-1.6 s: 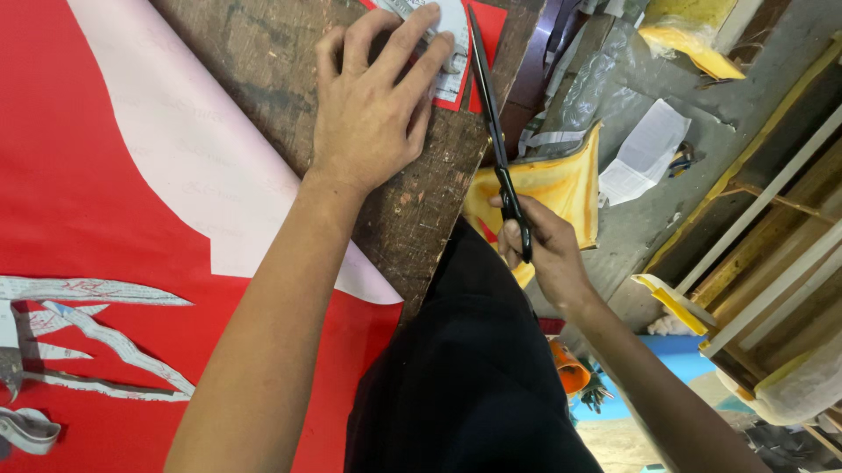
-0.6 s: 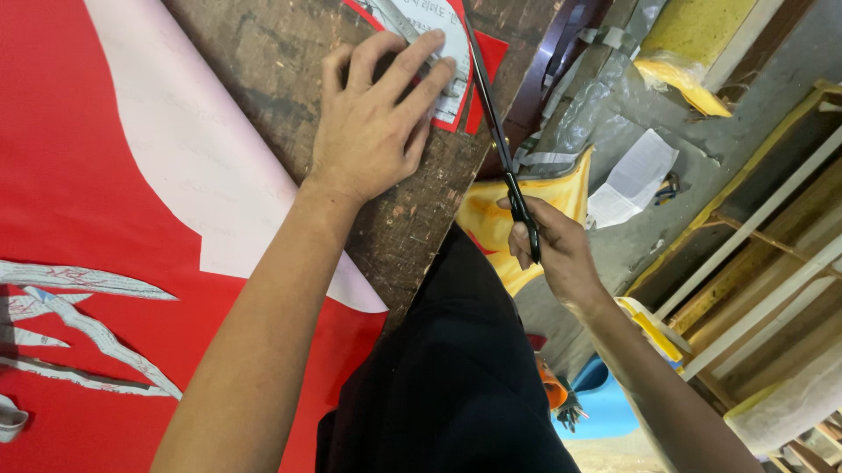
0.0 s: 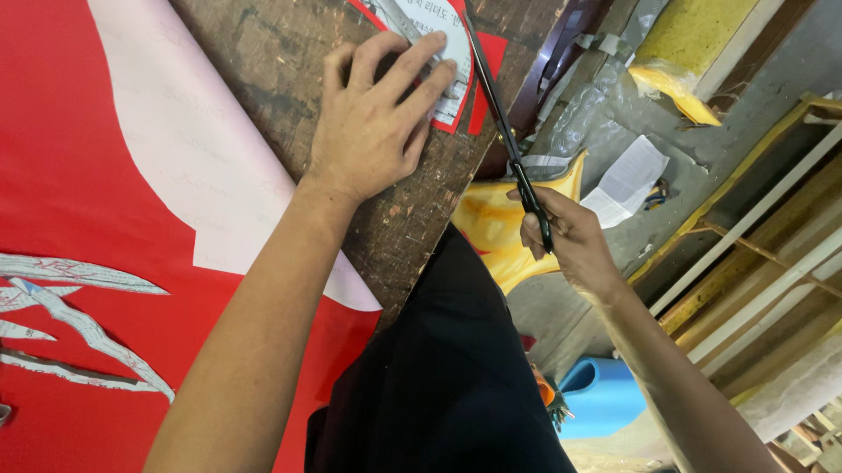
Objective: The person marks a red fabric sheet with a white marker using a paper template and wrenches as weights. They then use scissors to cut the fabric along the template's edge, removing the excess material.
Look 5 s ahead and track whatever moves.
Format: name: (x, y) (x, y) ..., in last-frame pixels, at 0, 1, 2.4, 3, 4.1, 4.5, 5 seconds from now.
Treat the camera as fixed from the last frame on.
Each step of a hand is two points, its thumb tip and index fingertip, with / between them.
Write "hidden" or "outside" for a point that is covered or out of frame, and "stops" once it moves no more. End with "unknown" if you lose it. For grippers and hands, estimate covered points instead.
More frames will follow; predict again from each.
large black scissors: (509, 142) (536, 111) (531, 47) (524, 49) (511, 21) (501, 4) outside
left hand: (419, 115)/(442, 72) (425, 119)/(443, 74) (431, 127)/(452, 71) (394, 26)/outside (394, 51)/outside (395, 49)/outside (397, 47)/outside
right hand: (525, 215)/(511, 197) (577, 178)/(556, 160) (596, 102)/(568, 95) (593, 96)/(568, 89) (581, 63)/(553, 58) (574, 45)/(545, 39) (553, 29)/(526, 26)

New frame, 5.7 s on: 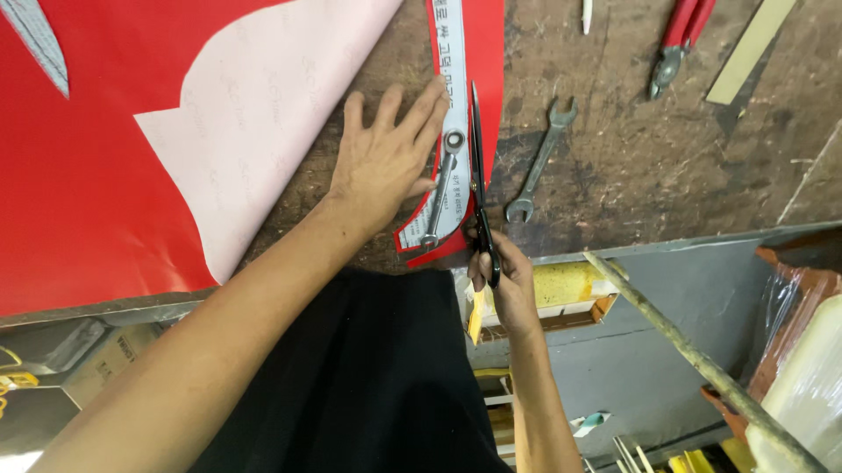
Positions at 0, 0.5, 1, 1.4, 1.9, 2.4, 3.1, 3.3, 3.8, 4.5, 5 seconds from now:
large black scissors: (479, 191) (477, 173) (479, 159) (480, 150) (478, 140) (479, 131) (480, 106) (481, 102) (485, 71) (490, 51) (492, 29)
left hand: (428, 187)/(441, 94) (426, 192)/(439, 98) (428, 194)/(440, 105) (428, 194)/(442, 107) (436, 144)/(447, 67) (431, 32)/outside (433, 44)/outside (436, 44)/outside (440, 47)/outside (439, 38)/outside outside
right hand: (479, 254)/(472, 233) (477, 240)/(469, 219) (480, 228)/(471, 207) (481, 217)/(473, 198) (481, 210)/(475, 190) (482, 201)/(474, 181) (485, 180)/(478, 161) (485, 175)/(477, 157) (489, 153)/(483, 136) (496, 131)/(491, 114) (503, 112)/(495, 94)

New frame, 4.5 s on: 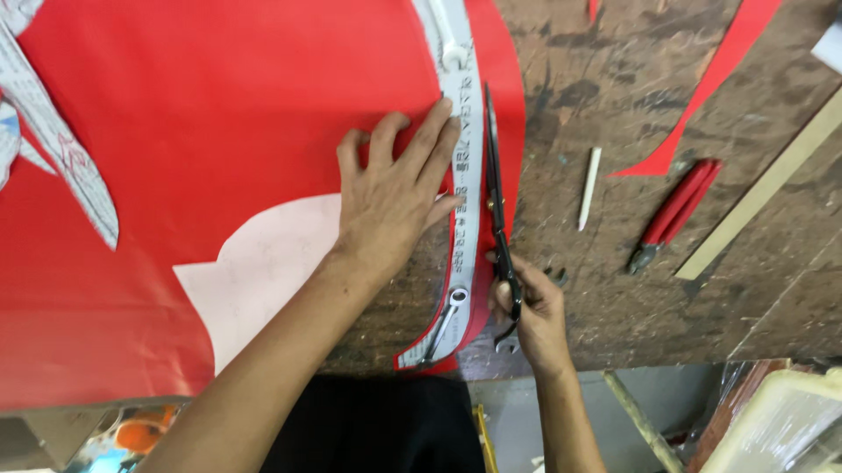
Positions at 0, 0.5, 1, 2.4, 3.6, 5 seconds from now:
large black scissors: (497, 208) (501, 192) (508, 183) (517, 147) (487, 121) outside
left hand: (455, 204)/(448, 122) (469, 174)/(448, 99) (437, 94)/outside (452, 106)/outside (450, 114)/(417, 8) (449, 120)/(414, 18)
right hand: (496, 284)/(492, 256) (504, 269)/(498, 242) (512, 262)/(506, 235) (523, 231)/(517, 204) (480, 210)/(476, 190) outside

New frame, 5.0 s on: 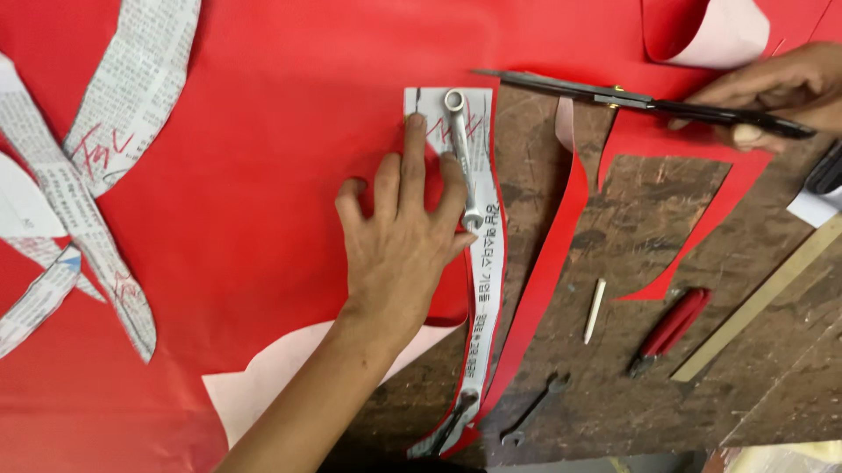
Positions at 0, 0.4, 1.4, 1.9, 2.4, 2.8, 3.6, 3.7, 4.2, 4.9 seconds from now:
large black scissors: (625, 99) (632, 89) (590, 82) (623, 105) (558, 303) (421, 282) (398, 237) stops
large red fabric sheet: (237, 236) (237, 236) (237, 236) (237, 236) (243, 234) (214, 218) (201, 215) (201, 218) (193, 221) (177, 216)
left hand: (469, 241)/(445, 165) (468, 245)/(449, 167) (477, 242)/(458, 162) (490, 257)/(456, 168) (424, 242)/(425, 201) (307, 214)/(306, 185) (318, 222)/(322, 201) stops
right hand: (738, 144)/(673, 124) (738, 123)/(683, 106) (724, 125)/(666, 93) (740, 166)/(707, 133) (590, 393)/(554, 359) (441, 345)/(422, 313) (402, 310)/(400, 276) (403, 310)/(400, 274) (400, 306)/(399, 273) (397, 302)/(395, 271)

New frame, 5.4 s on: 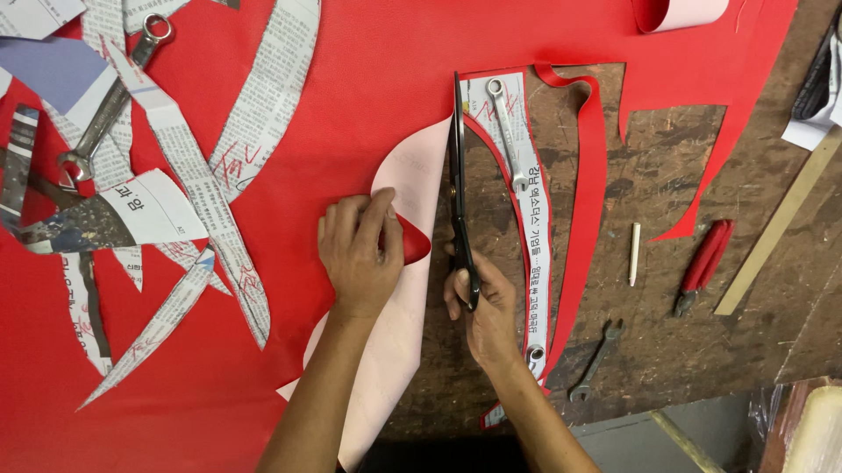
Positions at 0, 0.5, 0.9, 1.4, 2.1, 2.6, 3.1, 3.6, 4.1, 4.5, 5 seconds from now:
large black scissors: (458, 201) (456, 237) (507, 323) (602, 414) (668, 294) (668, 301) (668, 301) (668, 301) (653, 293) (718, 181) (599, 55)
large red fabric sheet: (286, 217) (286, 220) (291, 222) (269, 350) stops
long curved newspaper template: (537, 231) (537, 231) (537, 231) (537, 231) (537, 231) (537, 231) (490, 213) (463, 197) stops
curved red fabric piece: hidden (537, 234) (537, 234) (537, 234) (537, 234) (537, 234) (495, 214) (467, 198) stops
narrow red fabric strip: (587, 223) (587, 223) (587, 223) (587, 223) (587, 223) (552, 234) (590, 254) (551, 282) (530, 282) stops
silver ratchet wrench: (531, 364) (531, 364) (531, 364) (531, 364) (522, 357) (442, 368) (441, 375) stops
left hand: (386, 211)/(391, 191) (383, 203)/(386, 188) (385, 203)/(387, 180) (467, 359)/(495, 340) (511, 364)/(505, 345) (441, 347)/(429, 328) (526, 236)/(496, 208) (597, 212)/(604, 179) (616, 138)/(608, 89) (607, 145)/(598, 101) (602, 151)/(593, 111)
right hand: (458, 269)/(448, 246) (457, 305)/(450, 282) (514, 387)/(510, 361) (576, 435)/(568, 424) (625, 331)/(646, 314) (559, 258)/(571, 232) (613, 294)/(617, 276) (628, 350)/(654, 320) (648, 345)/(639, 325) (762, 213)/(731, 219) (683, 63)/(647, 70)

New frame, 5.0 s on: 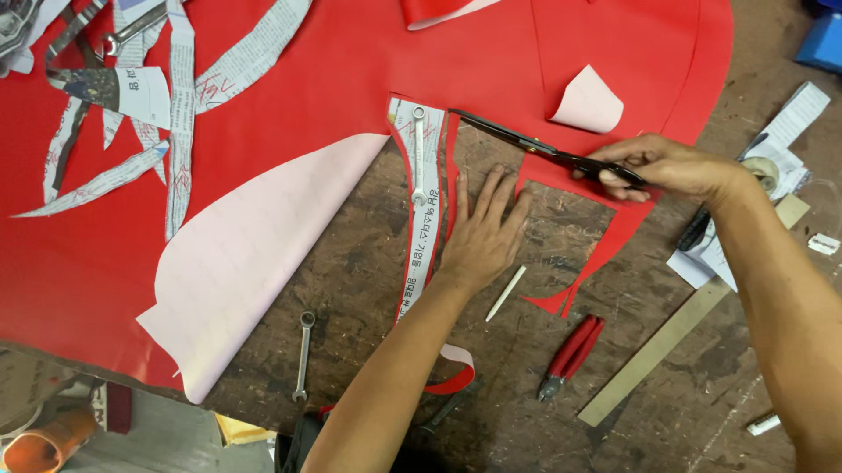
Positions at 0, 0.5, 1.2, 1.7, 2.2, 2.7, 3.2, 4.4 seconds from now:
large black scissors: (537, 147) (538, 145) (642, 340) (589, 416) (534, 396) (526, 416) stops
long curved newspaper template: (422, 243) (422, 243) (422, 243) (422, 243) (422, 243) (422, 243) (409, 226) (407, 300)
curved red fabric piece: (426, 246) (426, 246) (426, 246) (426, 246) (426, 246) (426, 246) (413, 229) (430, 350)
narrow red fabric strip: (441, 263) (441, 263) (447, 299) (371, 436) outside (208, 418) stops
shiny combination wrench: (418, 158) (418, 158) (418, 158) (418, 158) (418, 158) (418, 158) (418, 158) (409, 219)
dark open-end wrench: (445, 410) (445, 410) (445, 410) (445, 410) (445, 410) (466, 384) (495, 396) (485, 397)
left hand: (522, 227)/(523, 190) (522, 224)/(523, 191) (472, 380)/(479, 337) (326, 456)/(330, 449) (234, 459)/(244, 440) (309, 323)/(307, 291) (403, 298)/(408, 295) (418, 256)/(410, 211)
right hand: (601, 178)/(580, 178) (595, 179)/(575, 174) (647, 414)/(618, 365) (558, 435)/(565, 418) (508, 414)/(534, 402) (442, 391)/(477, 364) (479, 400)/(511, 381) (418, 416)/(405, 416)

